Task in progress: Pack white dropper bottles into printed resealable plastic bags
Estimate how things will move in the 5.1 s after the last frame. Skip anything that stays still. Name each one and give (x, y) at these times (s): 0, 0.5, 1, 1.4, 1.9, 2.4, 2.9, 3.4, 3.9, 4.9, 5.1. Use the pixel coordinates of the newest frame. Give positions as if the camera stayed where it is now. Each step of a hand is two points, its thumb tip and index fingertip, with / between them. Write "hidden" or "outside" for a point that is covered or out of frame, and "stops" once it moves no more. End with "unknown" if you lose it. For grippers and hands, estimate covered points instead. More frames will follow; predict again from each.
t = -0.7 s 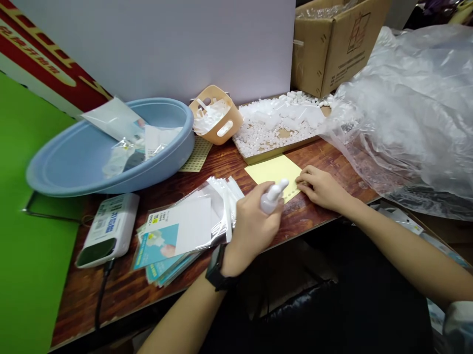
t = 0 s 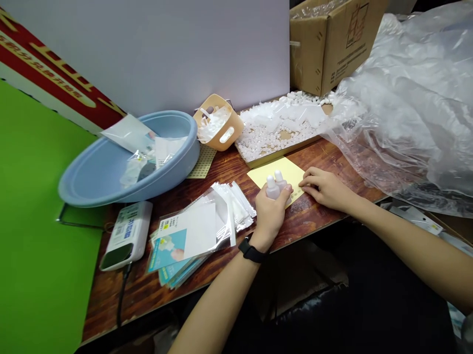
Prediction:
pair of white dropper bottles: (275, 188) (275, 186) (269, 188) (257, 192) (240, 202) (216, 211) (206, 218) (198, 205) (215, 195) hidden hidden
printed resealable plastic bag: (189, 233) (189, 233) (189, 233) (189, 233) (189, 233) (189, 233) (189, 233) (189, 233) (189, 233) (195, 223) (188, 217)
left hand: (290, 185)/(286, 185) (290, 184)/(286, 185) (285, 184)/(278, 184) (266, 181)/(264, 174) (226, 185)/(243, 190) (207, 193)/(224, 194) (202, 198)/(215, 202) (194, 197)/(197, 189) (241, 242)/(212, 202) (214, 242)/(206, 211) (222, 230)/(202, 207)
right hand: (302, 186)/(299, 189) (303, 186)/(298, 189) (302, 184)/(303, 187) (287, 200)/(288, 204) (246, 213)/(244, 219) (223, 216)/(218, 222) (208, 226)/(201, 223) (222, 193)/(219, 194) (213, 175)/(226, 190) (194, 195)/(217, 205) (190, 194)/(210, 205)

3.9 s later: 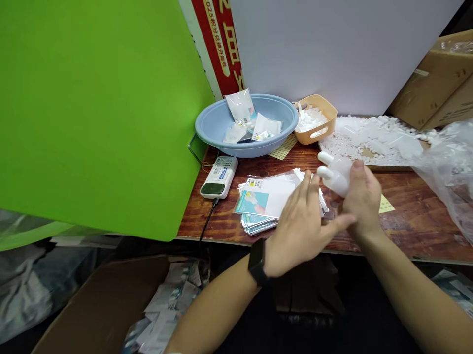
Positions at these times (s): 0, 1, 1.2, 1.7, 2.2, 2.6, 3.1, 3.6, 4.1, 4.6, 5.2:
printed resealable plastic bag: (268, 197) (278, 191) (275, 184) (292, 183) (274, 186) (286, 189) (288, 191) (282, 192) (288, 226) (289, 224) (292, 217)
left hand: (350, 220)/(323, 179) (318, 210)/(318, 184) (323, 205)/(317, 179) (349, 224)/(331, 180) (284, 195)/(293, 164) (310, 199)/(311, 178) (318, 206)/(318, 185) (298, 202)/(299, 170) (291, 220)/(293, 184) (273, 206)/(298, 185) (271, 187)/(270, 189)
right hand: (358, 158)/(344, 175) (320, 168)/(319, 183) (322, 165)/(316, 181) (330, 165)/(315, 174) (342, 205)/(313, 187) (314, 220)/(304, 221) (317, 222)/(326, 235) (319, 210)/(295, 200) (309, 220)/(301, 208) (314, 198)/(304, 189) (315, 190)/(315, 193)

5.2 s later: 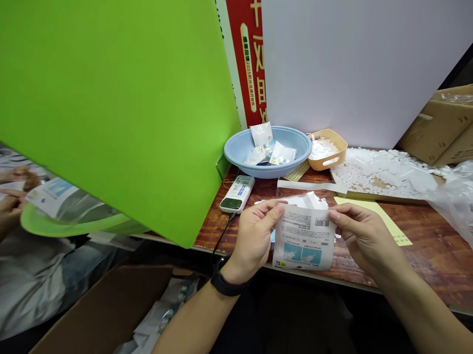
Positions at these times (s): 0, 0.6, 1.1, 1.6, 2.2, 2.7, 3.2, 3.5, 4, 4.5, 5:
printed resealable plastic bag: (305, 237) (305, 252) (303, 270) (310, 253) (306, 247) (316, 233) (311, 233) (312, 235) (308, 240) (316, 245) (312, 249)
left hand: (290, 204)/(289, 206) (281, 222)/(279, 203) (260, 243)/(265, 253) (297, 242)/(303, 237) (291, 235)/(296, 234) (300, 233)/(305, 227) (296, 228)/(296, 234) (293, 229)/(294, 237) (288, 229)/(287, 236) (296, 241)/(293, 254) (293, 240)/(290, 256)
right hand: (328, 211)/(329, 214) (327, 225)/(324, 210) (345, 251)/(339, 253) (335, 238)/(328, 231) (319, 237)/(315, 243) (330, 218)/(325, 214) (328, 219)/(322, 215) (330, 222)/(326, 216) (326, 230)/(322, 228) (327, 229)/(327, 231) (321, 230)/(324, 233)

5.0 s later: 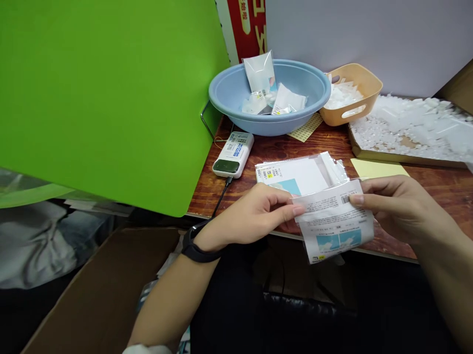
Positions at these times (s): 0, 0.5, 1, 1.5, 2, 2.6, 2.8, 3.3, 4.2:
printed resealable plastic bag: (334, 221) (330, 219) (329, 200) (326, 192) (322, 189) (330, 189) (326, 184) (337, 177) (348, 170)
left hand: (310, 211)/(304, 229) (315, 204)/(304, 224) (313, 192)/(308, 216) (309, 186)/(311, 209) (303, 181)/(309, 203) (318, 186)/(324, 211) (320, 184)/(325, 209) (333, 176)/(317, 211) (350, 168)/(346, 205)
right hand: (349, 198)/(348, 202) (363, 188)/(361, 174) (329, 229)/(314, 212) (328, 226)/(312, 207) (324, 227)/(311, 203) (330, 203)/(319, 194) (325, 201)/(317, 196) (338, 194)/(326, 198) (358, 178)/(349, 183)

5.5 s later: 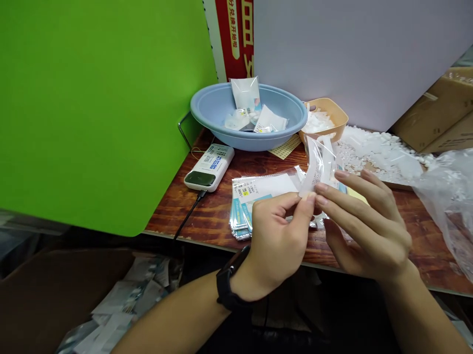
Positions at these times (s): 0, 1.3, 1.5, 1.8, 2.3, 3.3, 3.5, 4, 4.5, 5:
printed resealable plastic bag: (324, 173) (330, 180) (328, 179) (348, 174) (342, 181) (332, 179) (331, 180) (331, 182) (329, 186) (320, 189)
left hand: (315, 196)/(319, 226) (315, 196)/(321, 221) (314, 196)/(318, 221) (329, 203)/(343, 215) (350, 206)/(341, 190) (336, 203)/(338, 188) (336, 204)/(340, 190) (334, 208)/(337, 196) (328, 187)/(330, 179) (320, 184)/(318, 177)
right hand: (332, 222)/(314, 203) (325, 213)/(313, 212) (325, 219)/(320, 219) (345, 193)/(377, 150) (329, 199)/(380, 154) (335, 200)/(331, 194) (330, 199)/(331, 198) (352, 177)/(354, 182) (353, 179)/(357, 188) (349, 186)/(352, 186)

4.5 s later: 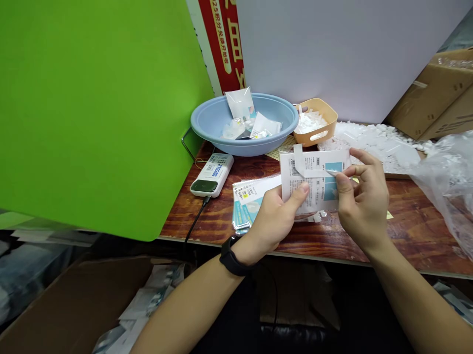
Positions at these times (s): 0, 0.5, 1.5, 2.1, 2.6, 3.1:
printed resealable plastic bag: (315, 181) (307, 185) (316, 216) (321, 224) (320, 240) (314, 233)
left hand: (311, 182)/(316, 175) (305, 181)/(306, 174) (317, 201)/(317, 201) (316, 196)/(316, 212) (323, 213)/(311, 233) (321, 217)/(300, 235)
right hand: (336, 173)/(340, 181) (333, 180)/(336, 179) (328, 191)/(324, 204) (352, 185)/(341, 187) (319, 213)/(318, 224) (319, 209)/(322, 221)

